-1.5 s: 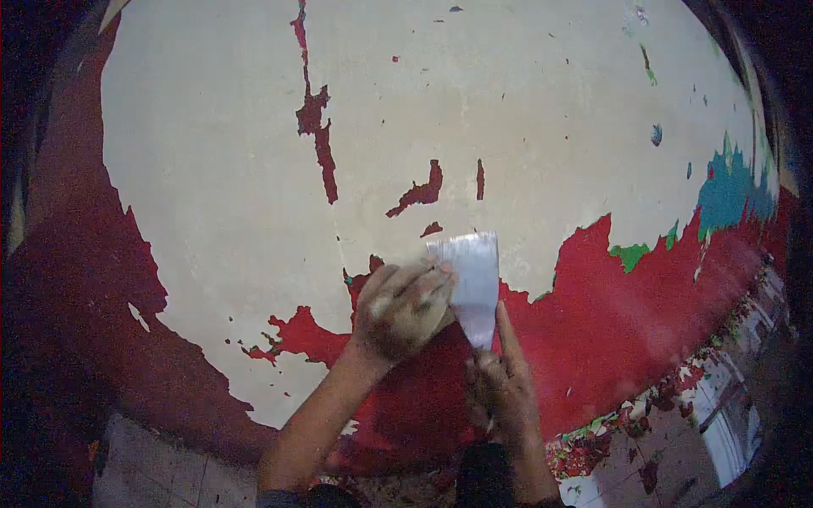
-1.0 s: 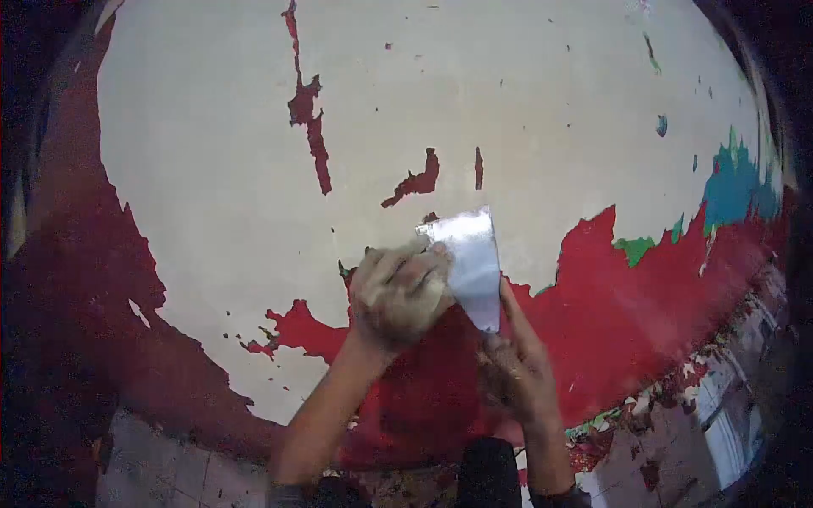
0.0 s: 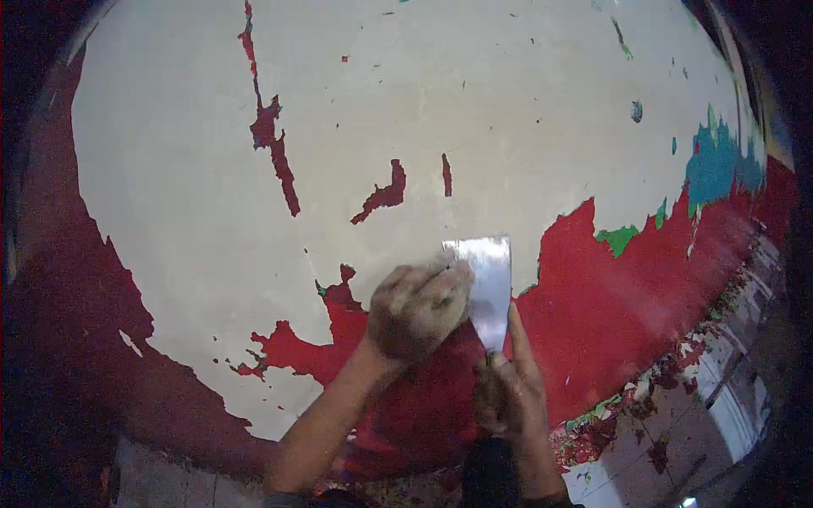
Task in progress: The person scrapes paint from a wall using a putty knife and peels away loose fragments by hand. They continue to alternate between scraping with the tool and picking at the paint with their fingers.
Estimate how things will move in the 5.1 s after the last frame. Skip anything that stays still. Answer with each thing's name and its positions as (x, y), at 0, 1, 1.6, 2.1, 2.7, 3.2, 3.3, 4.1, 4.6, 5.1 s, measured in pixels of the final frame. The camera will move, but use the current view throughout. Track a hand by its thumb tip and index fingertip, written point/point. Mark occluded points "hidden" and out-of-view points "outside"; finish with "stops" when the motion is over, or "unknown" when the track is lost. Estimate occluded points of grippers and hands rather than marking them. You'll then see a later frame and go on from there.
metal putty knife with pale handle: (489, 312) (508, 268) (503, 241) (510, 257) (512, 252) (518, 260) (513, 247) (514, 256) (512, 251) (514, 258)
left hand: (465, 300)/(465, 279) (471, 256)/(477, 229) (464, 224)/(465, 197) (473, 244)/(481, 220) (478, 241)/(479, 213) (475, 242)/(479, 219) (471, 231)/(475, 207) (475, 242)/(479, 214) (471, 239)/(474, 210) (469, 234)/(476, 207)
right hand: (497, 352)/(510, 310) (517, 323)/(528, 271) (511, 289)/(525, 237) (523, 308)/(531, 254) stops

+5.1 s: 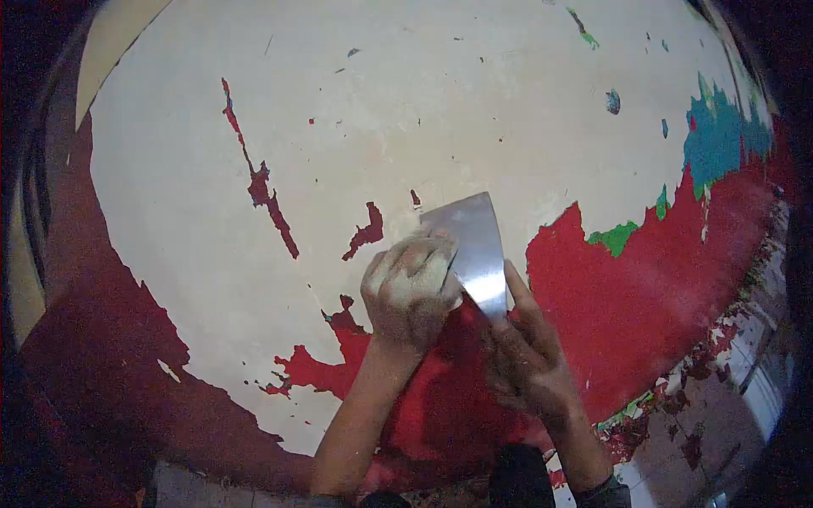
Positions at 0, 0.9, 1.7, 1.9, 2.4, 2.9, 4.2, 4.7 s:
right hand: (495, 322)/(505, 266) (491, 323)/(502, 266) (496, 315)/(504, 261) (491, 305)/(499, 246) (494, 316)/(505, 260) (492, 315)/(503, 258) stops

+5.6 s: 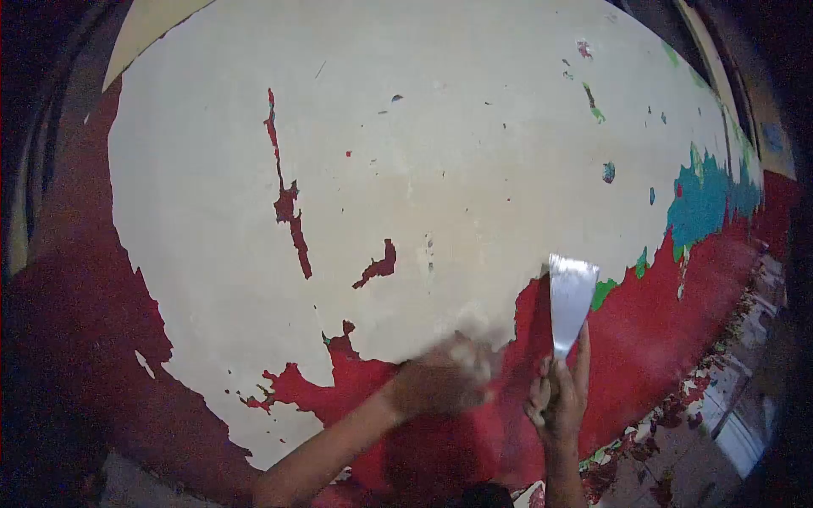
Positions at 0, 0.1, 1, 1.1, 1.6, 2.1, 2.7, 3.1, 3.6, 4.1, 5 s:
metal putty knife with pale handle: (567, 324) (564, 346) (554, 409) (557, 412) (569, 368) (484, 382) (476, 368) (483, 365) (489, 364) (492, 370) (544, 396)
left hand: (482, 398)/(483, 359) (484, 388)/(494, 356) (467, 391)/(476, 356) (464, 396)/(475, 362) (476, 366)/(482, 341) (473, 383)/(482, 361) (466, 366)/(480, 343) (473, 367)/(488, 342) (480, 364)/(497, 342) (477, 359)/(494, 337) (515, 332)/(527, 323)
right hand: (557, 361)/(581, 327) (553, 387)/(579, 352) (547, 447)/(562, 418) (555, 453)/(569, 424) (580, 401)/(582, 378) (480, 413)/(471, 396) (460, 397)/(457, 384) (470, 388)/(455, 390) (479, 379)/(465, 384) (487, 388)/(475, 400) (532, 418)/(522, 425)

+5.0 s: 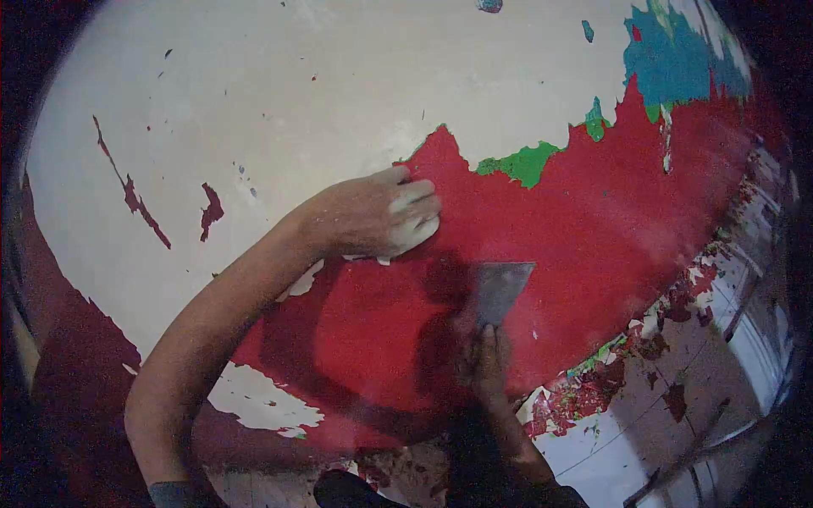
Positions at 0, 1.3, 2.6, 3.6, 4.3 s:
metal putty knife with pale handle: (495, 305) (533, 279) (388, 284) (467, 327) (474, 221)
left hand: (399, 238)/(413, 223) (435, 229)/(428, 226) (367, 291)/(372, 273) (395, 279)/(387, 247) (397, 270)/(382, 269)
right hand: (481, 334)/(474, 343) (518, 309)/(521, 297) (398, 310)/(390, 307) (457, 356)/(457, 350) (509, 231)/(492, 210)

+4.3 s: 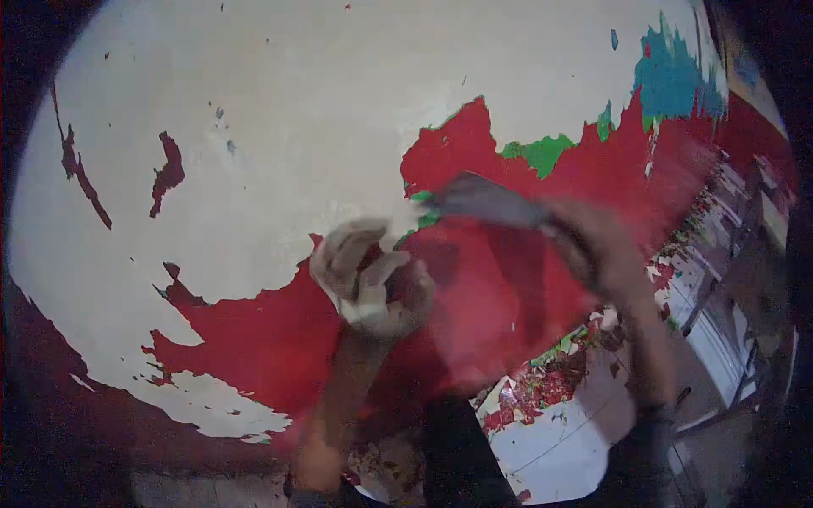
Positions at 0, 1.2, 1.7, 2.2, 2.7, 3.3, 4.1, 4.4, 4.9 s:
metal putty knife with pale handle: (508, 208) (387, 184) (409, 206) (413, 209) (414, 196) (460, 212) (325, 291) (326, 292) (331, 296)
small red and green paint flake: hidden hidden hidden hidden hidden hidden (446, 230) (561, 294) hidden
left hand: (409, 260)/(393, 259) (375, 291)/(356, 275) (372, 295)/(359, 275) (374, 299)/(358, 274) (377, 295)/(360, 273) (397, 321)/(380, 280) (310, 296)/(332, 284) (311, 294)/(332, 287) (314, 298)/(337, 289)
right hand: (546, 223)/(531, 198) (428, 164)/(378, 142) (435, 187)/(388, 165) (461, 170)/(418, 171) (474, 181)/(421, 175) (490, 256)/(476, 222) (430, 237)/(446, 247) (558, 290)/(569, 295) (455, 265)/(433, 241)

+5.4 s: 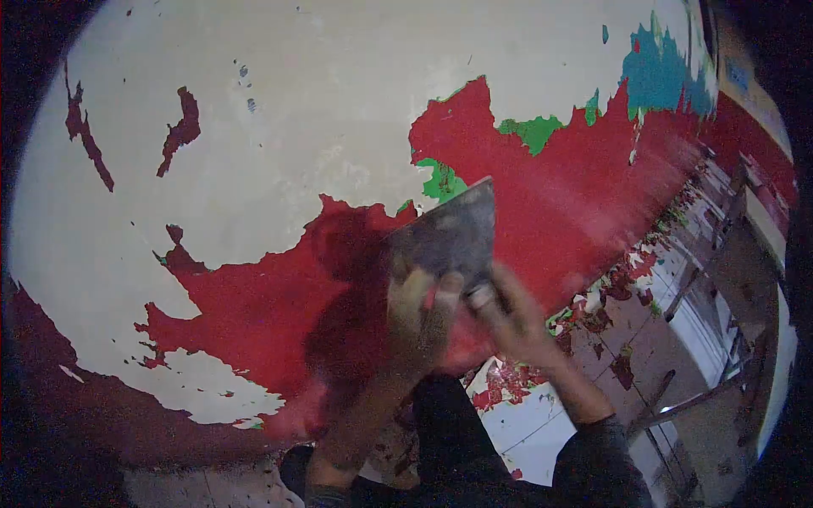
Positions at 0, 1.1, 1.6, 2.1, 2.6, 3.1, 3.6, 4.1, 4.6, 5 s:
metal putty knife with pale handle: (460, 254) (482, 178) (481, 172) (466, 175) (493, 196) (506, 212) (494, 188) (479, 196) (501, 193) (475, 216)
left hand: (453, 280)/(427, 240) (370, 244)/(358, 215) (388, 236)/(387, 216) (430, 210)/(405, 202) (452, 257)/(441, 244) (431, 239)/(431, 224) (422, 260)/(424, 253) (366, 270)/(363, 256) (387, 256)/(374, 238) (417, 230)/(384, 193)
right hand: (480, 297)/(469, 265) (529, 181)/(503, 149) (526, 162)/(494, 141) (505, 167)/(478, 153) (502, 218)/(481, 207) (513, 222)/(517, 195) (497, 202)/(498, 168) (484, 205)/(487, 177) (502, 206)/(518, 185) (466, 231)/(483, 212)

